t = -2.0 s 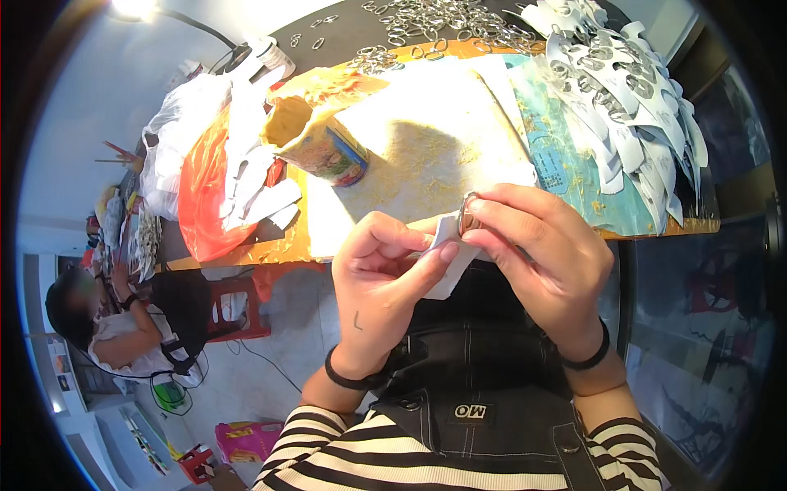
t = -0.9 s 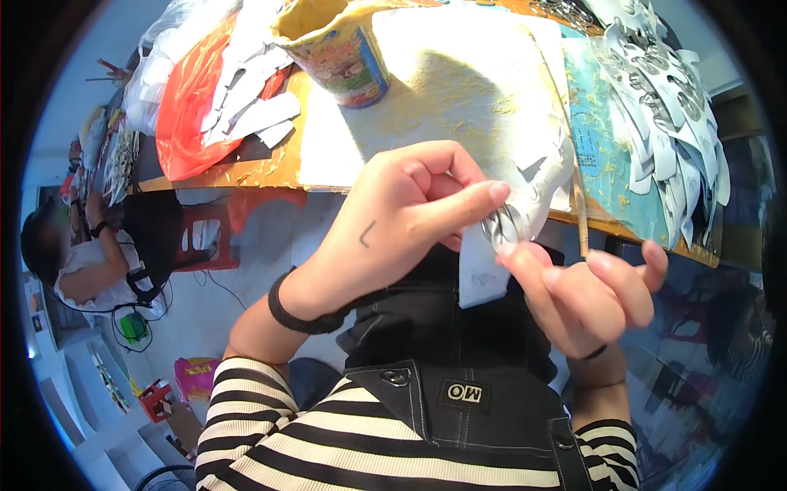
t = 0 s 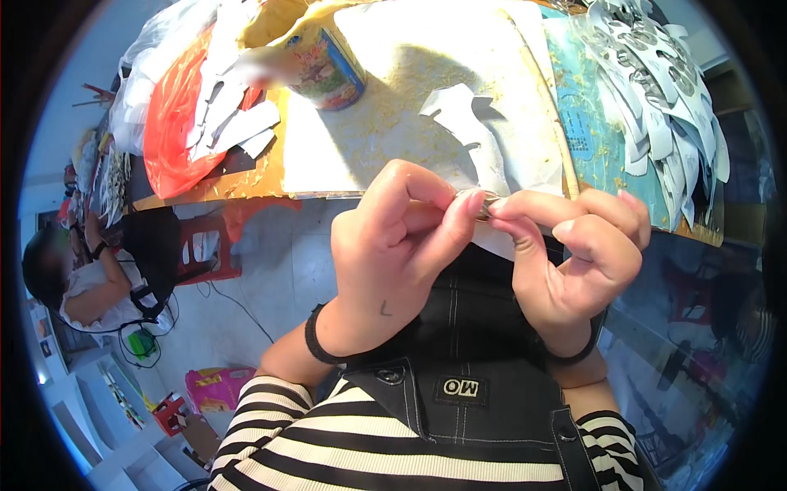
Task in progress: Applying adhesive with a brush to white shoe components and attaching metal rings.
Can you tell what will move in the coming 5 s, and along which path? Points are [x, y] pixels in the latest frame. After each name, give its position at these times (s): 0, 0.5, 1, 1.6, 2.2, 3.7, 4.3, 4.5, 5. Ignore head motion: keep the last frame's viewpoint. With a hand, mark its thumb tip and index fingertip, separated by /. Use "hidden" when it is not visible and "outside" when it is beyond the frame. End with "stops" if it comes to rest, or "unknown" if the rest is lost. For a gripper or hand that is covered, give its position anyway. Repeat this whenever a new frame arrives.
white shoe upper piece with grey patches: [489, 172] [503, 164] [517, 161] [540, 187] [481, 129] [512, 136] [506, 153] [517, 158] [520, 168]
oval metal ring: [487, 205] [505, 201] [512, 192] [523, 186] [507, 167] [491, 182] [458, 182] [483, 207] [472, 184]
left hand: [472, 196]/[445, 201] [491, 192]/[460, 205] [499, 174]/[472, 190] [508, 160]/[480, 171] [501, 178]/[483, 161] [497, 198]/[504, 173] [492, 166]/[488, 175] [491, 179]/[492, 182] [498, 189]/[495, 183]
right hand: [511, 214]/[537, 230] [504, 217]/[536, 193] [536, 220]/[529, 203] [530, 231]/[518, 218] [526, 225]/[559, 187] [502, 171]/[530, 163] [489, 203]/[513, 189] [490, 208]/[499, 203] [475, 237]/[484, 210]

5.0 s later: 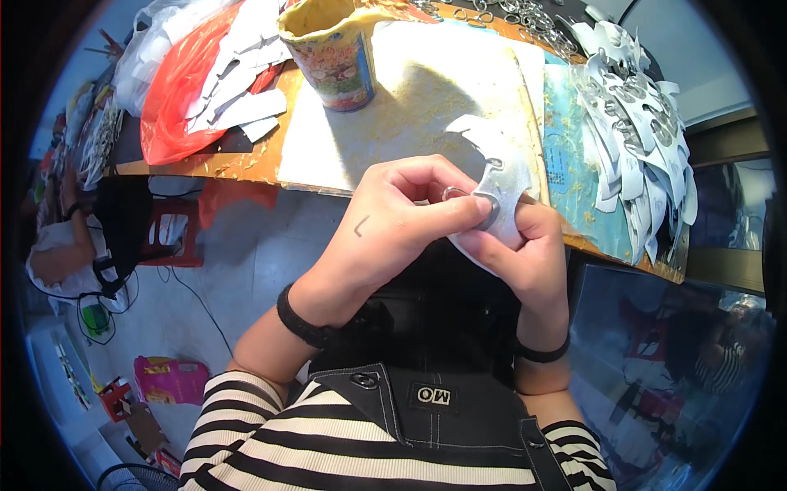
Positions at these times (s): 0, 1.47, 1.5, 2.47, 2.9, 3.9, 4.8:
white shoe upper piece with grey patches: [504, 190] [486, 168] [487, 166] [440, 205] [443, 233] [472, 223] [460, 224]
oval metal ring: [460, 199] [406, 188] [406, 190] [381, 170] [393, 183] [405, 197] [409, 186]
oval metal ring: hidden hidden hidden [529, 17] [463, 211] [455, 221] [457, 206]
left hand: [483, 206]/[481, 201] [449, 216]/[422, 184] [444, 217]/[417, 184] [416, 190]/[401, 190] [422, 217]/[403, 208] [433, 219]/[427, 216] [445, 235]/[413, 206]
right hand: [457, 246]/[465, 225] [512, 221]/[528, 190] [532, 182]/[541, 162] [523, 19]/[530, 12] [481, 197]/[477, 184] [458, 244]/[462, 177] [454, 205]/[464, 184]

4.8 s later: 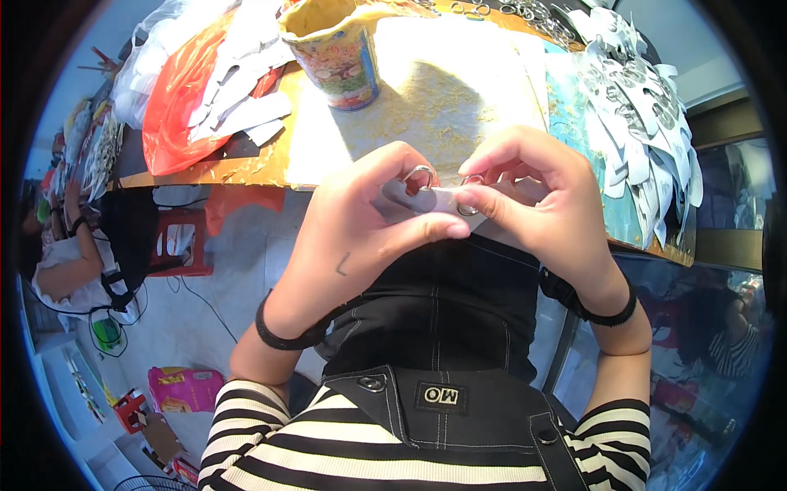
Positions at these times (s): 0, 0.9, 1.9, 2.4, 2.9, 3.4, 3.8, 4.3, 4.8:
white shoe upper piece with grey patches: [473, 215] [491, 227] [476, 266] [478, 256] [482, 243] [499, 227] [504, 204] [508, 189] [524, 183]
oval metal ring: [421, 179] [422, 215] hidden hidden hidden [450, 261] [468, 249] [491, 232] [514, 215]
oval metal ring: [470, 196] [477, 221] [474, 233] [486, 228] [493, 221] [490, 221] [493, 188] [493, 185] [531, 170]
left hand: [460, 226]/[425, 199] [465, 236]/[459, 216] [474, 245]/[472, 239] [477, 224]/[471, 235] [477, 210]/[462, 220] [479, 205]/[464, 217] [487, 196]/[465, 181] [488, 202]/[470, 180] [496, 182]/[487, 176]
right hand: [467, 196]/[476, 174] [517, 218]/[513, 204] [499, 235]/[491, 236] [508, 276]/[503, 281] [497, 240]/[515, 241] [498, 261]/[493, 261] [509, 245]/[507, 226] [507, 207]/[540, 199] [552, 179]/[555, 169]

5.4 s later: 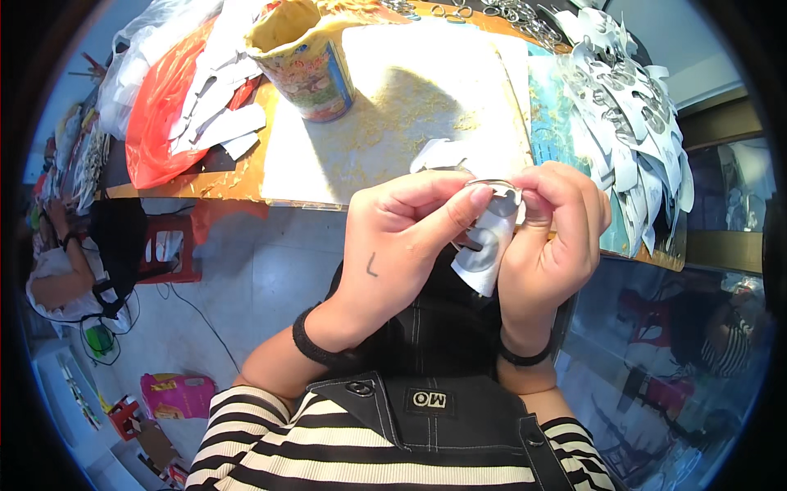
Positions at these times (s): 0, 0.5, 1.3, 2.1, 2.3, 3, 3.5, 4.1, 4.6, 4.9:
white shoe upper piece with grey patches: [492, 203] [491, 198] [488, 189] [505, 206] [495, 191] [506, 197] [516, 207] [509, 199] stops
oval metal ring: [465, 242] [436, 243] hidden [450, 237] [440, 243] [449, 240] [456, 255] [440, 251] hidden hidden
oval metal ring: [492, 189] [475, 196] [477, 207] hidden hidden hidden [474, 219] [477, 207] [479, 196] [477, 198]
left hand: [480, 196]/[484, 190] [462, 201]/[467, 191] [472, 215]/[478, 204] [478, 205]/[477, 206] [474, 193]/[472, 205] [496, 205]/[465, 207] [496, 202]/[470, 201] [473, 209]/[437, 169] [466, 223]/[477, 224] [458, 231]/[452, 202]
right hand: [524, 181]/[524, 182] [525, 204]/[558, 164] [502, 206]/[505, 199] [490, 185]/[526, 102] [517, 196]/[524, 145] [484, 232]/[475, 218] [470, 246]/[474, 229] [494, 210]/[479, 228] [481, 214]/[518, 219] [481, 220]/[498, 223]

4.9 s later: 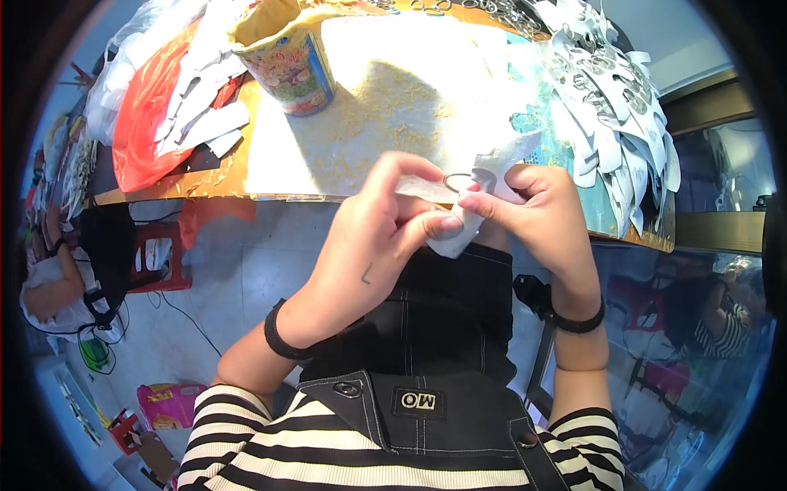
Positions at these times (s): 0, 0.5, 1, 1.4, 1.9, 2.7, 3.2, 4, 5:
white shoe upper piece with grey patches: [489, 184] [495, 208] [496, 200] [496, 200] [482, 207] [503, 189] [494, 181] [472, 172] [465, 184]
oval metal ring: hidden hidden [419, 228] [433, 226] [420, 232] hidden hidden [441, 213] [441, 219]
oval metal ring: [461, 183] [480, 197] [477, 195] [470, 183] [445, 186] [463, 186] [471, 164] [444, 171] [441, 181]
left hand: [444, 216]/[436, 188] [465, 213]/[454, 174] [468, 186]/[444, 180] [465, 194]/[447, 192] [464, 207]/[454, 209] [468, 213]/[448, 194] [445, 199]/[456, 186] [446, 227]/[449, 195] [449, 233]/[450, 210]
right hand: [466, 205]/[484, 207] [475, 221]/[469, 194] [461, 213]/[467, 182] [461, 214]/[462, 196] [486, 223]/[482, 220] [512, 203]/[485, 145] [491, 171]/[503, 147] [474, 223]/[472, 201] [465, 218]/[480, 213]

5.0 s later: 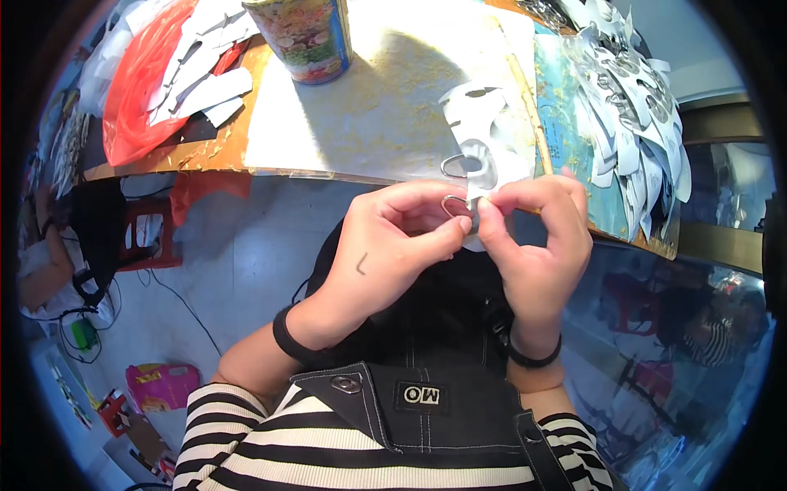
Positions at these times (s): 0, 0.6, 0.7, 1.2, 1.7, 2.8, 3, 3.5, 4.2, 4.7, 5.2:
white shoe upper piece with grey patches: [484, 172] [492, 188] [501, 188] [517, 200] [538, 197] [544, 190] [530, 191] [513, 203] [517, 201] [521, 203] [496, 188]
oval metal ring: [456, 207] [454, 210] [457, 211] [473, 218] [490, 225] [488, 158] [488, 162] [474, 164] [424, 199] [433, 199] hidden
oval metal ring: [459, 166] [470, 170] [466, 165] [482, 177] [511, 172] [545, 149] [542, 150] [524, 155] [485, 179] [488, 179] [459, 182]
left hand: [465, 223]/[466, 198] [481, 211]/[470, 201] [472, 205]/[475, 207] [467, 221]/[451, 224] [477, 214]/[451, 221] [474, 165]/[459, 184] [473, 164]/[457, 184] [461, 169]/[444, 194] [465, 226]/[437, 198] [464, 209]/[448, 206] [446, 215]/[429, 207]
right hand: [482, 208]/[500, 204] [481, 237]/[484, 236] [483, 228]/[496, 246] [479, 234]/[453, 219] [511, 228]/[484, 216] [519, 182]/[475, 167] [528, 225]/[468, 165] [491, 237]/[467, 176] [469, 221]/[455, 184] [479, 218]/[458, 189] [531, 205]/[470, 196]

